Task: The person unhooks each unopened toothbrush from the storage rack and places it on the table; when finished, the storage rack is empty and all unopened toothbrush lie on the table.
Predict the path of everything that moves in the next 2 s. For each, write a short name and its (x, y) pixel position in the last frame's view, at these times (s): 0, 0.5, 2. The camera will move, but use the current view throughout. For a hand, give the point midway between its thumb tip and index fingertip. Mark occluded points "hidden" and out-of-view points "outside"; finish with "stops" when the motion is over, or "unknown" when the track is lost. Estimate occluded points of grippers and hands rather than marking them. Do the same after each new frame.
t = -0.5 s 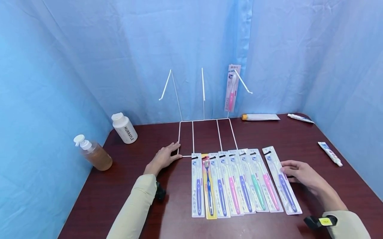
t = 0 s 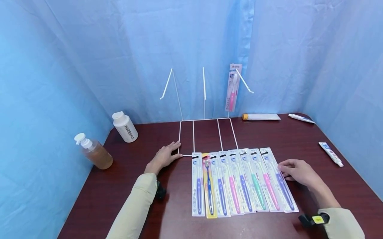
packaged pink toothbrush: (233, 88) (233, 88) (235, 95)
right hand: (280, 167) (267, 145) (240, 94)

